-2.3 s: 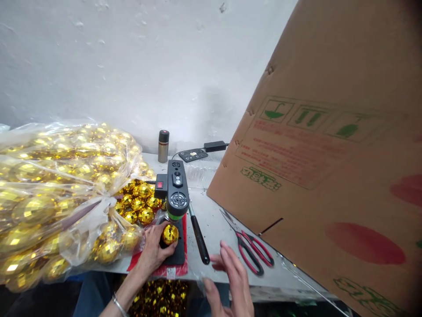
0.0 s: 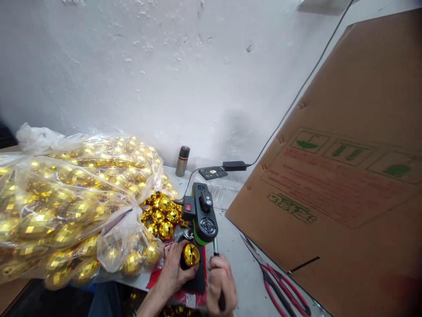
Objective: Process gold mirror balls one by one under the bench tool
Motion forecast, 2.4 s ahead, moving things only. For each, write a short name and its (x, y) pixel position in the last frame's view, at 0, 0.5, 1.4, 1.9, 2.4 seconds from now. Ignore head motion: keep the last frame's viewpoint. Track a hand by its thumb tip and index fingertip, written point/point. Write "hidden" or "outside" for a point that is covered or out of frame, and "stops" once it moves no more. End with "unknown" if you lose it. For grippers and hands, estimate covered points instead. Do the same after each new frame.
gold mirror ball: (191, 255) (181, 306) hidden hidden hidden
gold mirror ball: hidden hidden (179, 251) (185, 254) (189, 256)
black-handled bench tool lever: (219, 280) (234, 273) (234, 273) (234, 276) (235, 279)
left hand: (192, 263)/(190, 242) (172, 248)/(173, 230) (181, 253)/(178, 239) (186, 261)/(185, 242) (193, 265)/(190, 248)
right hand: (219, 270)/(208, 281) (228, 250)/(216, 267) (228, 250)/(219, 269) (226, 254)/(218, 271) (226, 257)/(217, 270)

